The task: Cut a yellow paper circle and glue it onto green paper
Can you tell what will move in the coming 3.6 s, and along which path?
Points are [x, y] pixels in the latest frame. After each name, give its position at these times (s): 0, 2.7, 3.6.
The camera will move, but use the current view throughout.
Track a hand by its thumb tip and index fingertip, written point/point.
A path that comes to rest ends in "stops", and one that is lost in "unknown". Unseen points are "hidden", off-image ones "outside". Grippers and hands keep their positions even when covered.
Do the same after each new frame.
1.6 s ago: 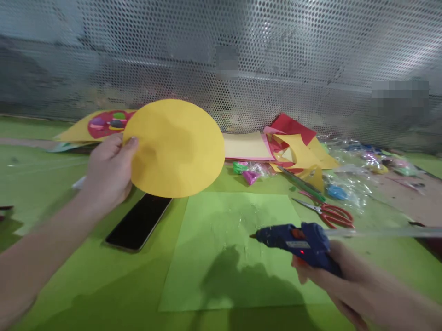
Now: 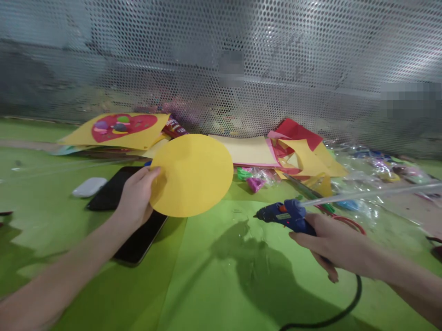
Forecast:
yellow paper circle: [191, 175] [258, 268] [253, 259]
blue hot glue gun: [287, 216] [330, 239] [311, 221]
left hand: [166, 171]/[165, 169] [222, 237]/[214, 229] [220, 231]/[210, 220]
right hand: [290, 234]/[298, 243] [303, 248]/[310, 264] [294, 233]/[302, 248]

